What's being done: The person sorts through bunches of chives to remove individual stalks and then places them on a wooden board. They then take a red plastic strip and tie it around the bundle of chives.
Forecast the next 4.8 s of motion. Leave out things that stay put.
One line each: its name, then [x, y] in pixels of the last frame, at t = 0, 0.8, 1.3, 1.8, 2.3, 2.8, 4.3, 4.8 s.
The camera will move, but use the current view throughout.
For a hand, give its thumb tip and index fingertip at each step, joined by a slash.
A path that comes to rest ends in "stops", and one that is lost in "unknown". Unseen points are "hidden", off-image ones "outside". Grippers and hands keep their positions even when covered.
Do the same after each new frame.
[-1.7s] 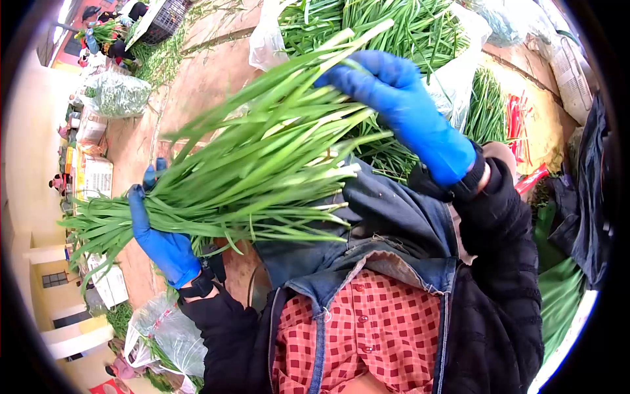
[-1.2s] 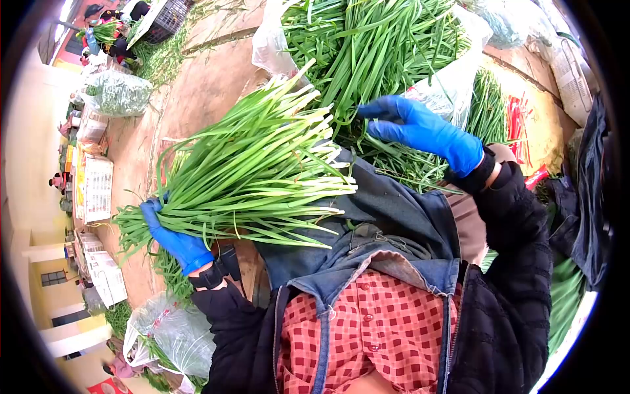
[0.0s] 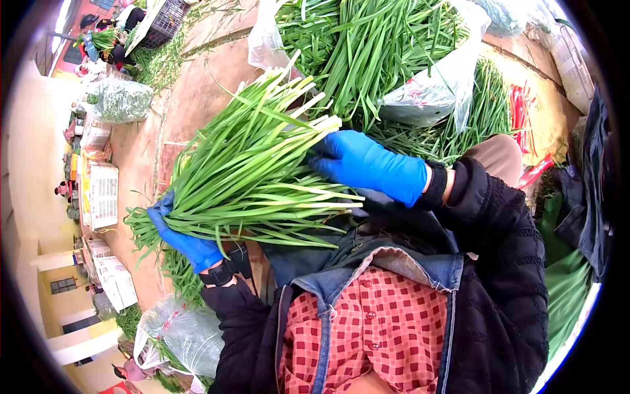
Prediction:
bunch of green chives: [246, 172] [244, 176] [244, 179] [238, 181] [236, 185] [236, 185] [237, 193] [246, 190]
left hand: [152, 207]/[162, 205] [158, 207]/[165, 203] [154, 212]/[165, 213] [146, 214]/[157, 219] [144, 217]/[156, 230] [146, 218]/[157, 232] [147, 219]/[158, 234] [163, 217]/[172, 217]
right hand: [312, 162]/[311, 147] [309, 135]/[306, 127] [381, 123]/[373, 108] [314, 134]/[312, 129] [320, 145]/[327, 131] [356, 134]/[351, 110] [306, 138]/[297, 131] [393, 134]/[391, 123]

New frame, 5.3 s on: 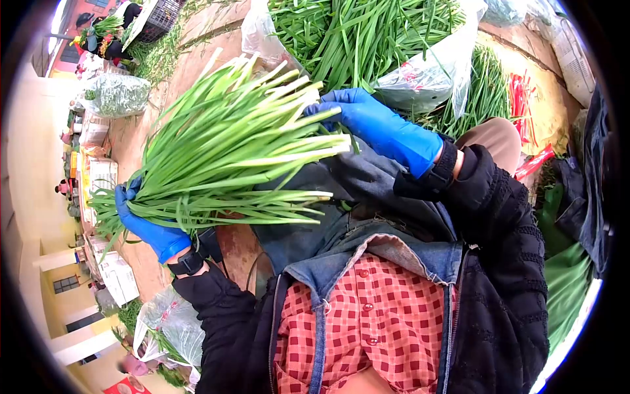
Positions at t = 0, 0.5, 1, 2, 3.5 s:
bunch of green chives: [222, 156] [229, 165] [228, 167] [220, 153] [197, 138]
left hand: [122, 185]/[132, 194] [159, 201]/[168, 184] [157, 208]/[165, 191] [139, 175]/[146, 162] [105, 160]/[117, 146]
right hand: [309, 109]/[303, 114] [368, 111]/[372, 110] [390, 107]/[396, 103] [331, 141]/[327, 122] [386, 130]/[379, 114]

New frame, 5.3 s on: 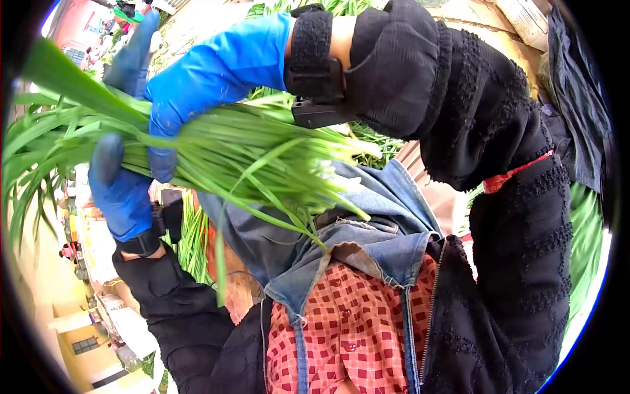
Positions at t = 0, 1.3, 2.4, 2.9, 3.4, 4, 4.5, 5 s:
bunch of green chives: [202, 146] [174, 203] [179, 203] [178, 207] [176, 210] [183, 209] [188, 208] [190, 205]
left hand: [101, 150]/[124, 109] [102, 208]/[106, 217] [115, 220]/[113, 206] [116, 226]/[112, 218] [116, 229]/[114, 219] [125, 234]/[123, 229] [131, 229]/[130, 222] [132, 224]/[132, 217]
right hand: [156, 172]/[160, 166] [250, 139]/[238, 119] [250, 127]/[255, 117] [251, 153]/[241, 141] [228, 144]/[227, 146] [273, 150]/[281, 144] [299, 124]/[321, 117] [231, 148]/[236, 140]

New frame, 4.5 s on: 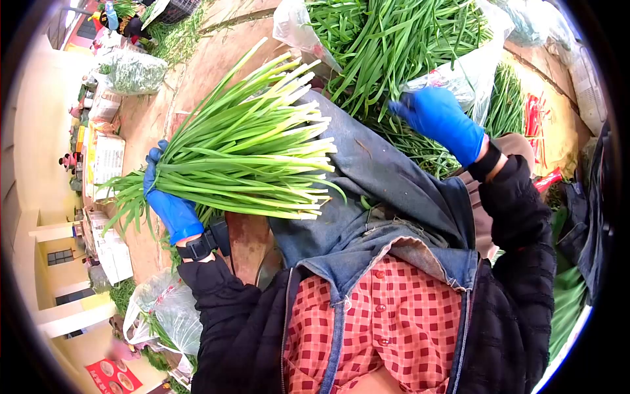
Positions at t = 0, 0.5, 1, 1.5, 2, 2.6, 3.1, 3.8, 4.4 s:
bunch of green chives: [228, 153] [233, 149] [236, 137] [246, 129] [251, 129] [243, 131] [233, 133] [210, 108] [217, 99]
left hand: [150, 160]/[153, 151] [154, 154]/[157, 146] [158, 150]/[164, 135] [170, 145]/[178, 128] [165, 148]/[172, 130] [164, 155]/[170, 137] [161, 165]/[169, 147] [147, 154]/[152, 134] [143, 131]/[151, 108]
right hand: [393, 107]/[413, 110] [327, 105]/[330, 98] [340, 136]/[326, 116] [364, 88]/[363, 74] [325, 135]/[336, 135] [327, 138]/[330, 128] [413, 131]/[417, 121] [381, 138]/[377, 118] [374, 115]/[374, 128]

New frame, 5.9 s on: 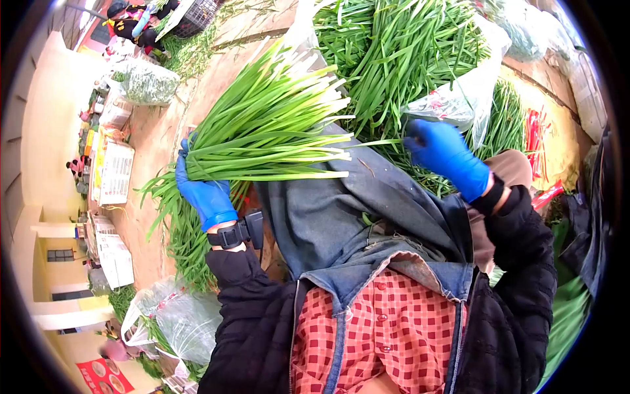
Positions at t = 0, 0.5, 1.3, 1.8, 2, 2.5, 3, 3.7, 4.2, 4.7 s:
bunch of green chives: [251, 128] [232, 143] [252, 129] [239, 121] [246, 137] [243, 142] [240, 63] [399, 78] [353, 143] [331, 169]
left hand: [182, 153]/[188, 133] [170, 149]/[173, 136] [167, 154]/[169, 147] [142, 151]/[145, 137] [145, 154]/[147, 153] [143, 153]/[144, 146] [114, 95]/[115, 86] [432, 121]/[467, 107] [236, 148]/[266, 92] [298, 158]/[296, 132]
right hand: [409, 136]/[413, 132] [311, 152]/[310, 129] [319, 216]/[324, 204] [404, 164]/[392, 177] [439, 64]/[412, 58] [441, 90]/[439, 129] [352, 130]/[291, 136] [400, 57]/[375, 55] [379, 190]/[354, 116] [329, 199]/[324, 123]

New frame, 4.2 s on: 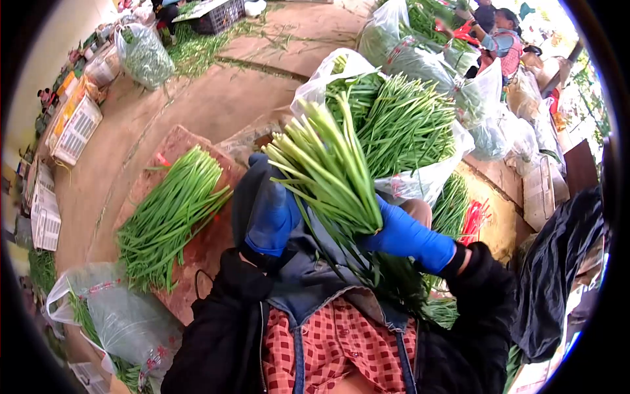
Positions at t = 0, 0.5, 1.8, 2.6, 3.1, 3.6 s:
bunch of green chives: [345, 202] [323, 215] [327, 241] [326, 222] [341, 232] [338, 229]
left hand: [276, 180]/[298, 144] [296, 200]/[296, 178] [307, 216]/[307, 193] [320, 193]/[311, 150] [334, 204]/[331, 174] [340, 202]/[339, 189]
right hand: [353, 238]/[351, 184] [326, 235]/[330, 182] [253, 207]/[248, 193] [307, 233]/[309, 192] [354, 173]/[351, 154] [356, 172]/[355, 171]

